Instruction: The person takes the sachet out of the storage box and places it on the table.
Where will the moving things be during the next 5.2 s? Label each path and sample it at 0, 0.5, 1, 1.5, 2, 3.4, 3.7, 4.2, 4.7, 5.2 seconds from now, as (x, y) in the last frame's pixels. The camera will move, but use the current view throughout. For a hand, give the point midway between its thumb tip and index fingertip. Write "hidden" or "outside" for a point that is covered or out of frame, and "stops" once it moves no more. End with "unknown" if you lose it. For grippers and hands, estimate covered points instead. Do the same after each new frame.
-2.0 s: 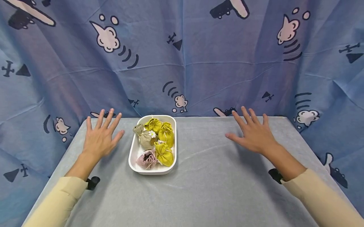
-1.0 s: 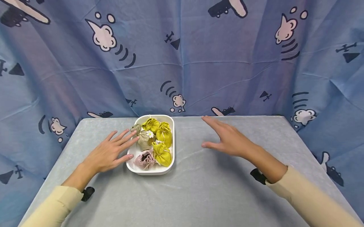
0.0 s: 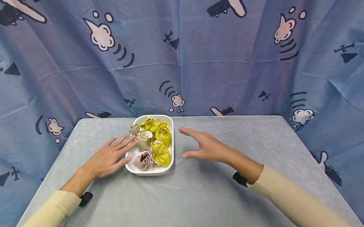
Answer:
yellow drawstring sachet: (162, 155) (162, 155) (162, 155) (162, 155) (162, 155) (162, 157) (162, 156) (164, 150) (174, 139) (192, 138)
right hand: (187, 142) (175, 146) (167, 148) (162, 147) (160, 148) (162, 149) (163, 146) (165, 137) (176, 126) (195, 125)

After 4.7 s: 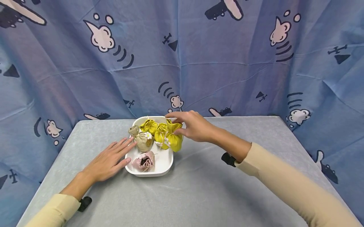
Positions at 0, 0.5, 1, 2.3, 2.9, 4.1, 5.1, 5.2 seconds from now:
yellow drawstring sachet: (175, 138) (192, 136) (203, 136) stops
right hand: (176, 126) (194, 125) (205, 126) (199, 126) (176, 135) (153, 155) (149, 163) (149, 163)

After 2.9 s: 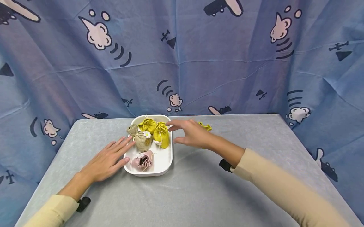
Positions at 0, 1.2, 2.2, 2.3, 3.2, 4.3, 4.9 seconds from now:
pink drawstring sachet: (143, 161) (143, 161) (143, 163) (143, 163) (144, 162) (156, 143) (178, 131)
right hand: (175, 134) (152, 155) (148, 162) (147, 163) (146, 159) (156, 133) (179, 120)

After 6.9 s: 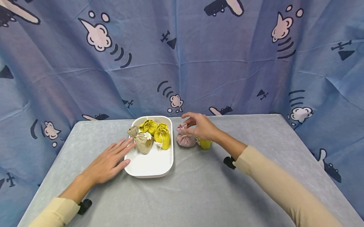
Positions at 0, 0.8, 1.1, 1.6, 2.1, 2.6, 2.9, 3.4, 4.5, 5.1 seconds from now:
pink drawstring sachet: (186, 137) (180, 146) stops
yellow drawstring sachet: (162, 136) (162, 136) (162, 136) (162, 136) (161, 138) (162, 139) (162, 134) (164, 126) (183, 123) (185, 127)
right hand: (188, 125) (174, 124) (170, 126) (166, 127) (166, 129) (167, 127) (168, 123) (173, 113) (190, 110) (193, 115)

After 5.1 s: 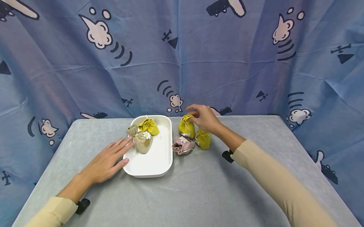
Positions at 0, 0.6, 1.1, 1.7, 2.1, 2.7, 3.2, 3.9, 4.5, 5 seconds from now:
right hand: (193, 115) (194, 116) (186, 114) (171, 117) (163, 120) (152, 126) (146, 127) (139, 128) (136, 129) (136, 129)

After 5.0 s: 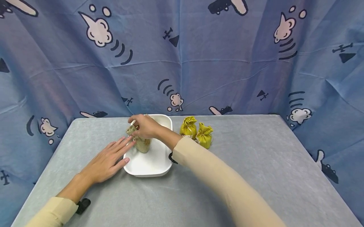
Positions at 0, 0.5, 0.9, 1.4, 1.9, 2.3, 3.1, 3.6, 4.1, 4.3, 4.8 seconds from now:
beige drawstring sachet: (141, 141) (141, 141) (140, 142) (145, 137) (153, 132) (164, 133) (195, 141) (203, 148) (203, 153) (203, 157) (203, 157)
right hand: (137, 129) (138, 128) (141, 127) (145, 122) (154, 116) (166, 116) (201, 124) (210, 131) (209, 138) stops

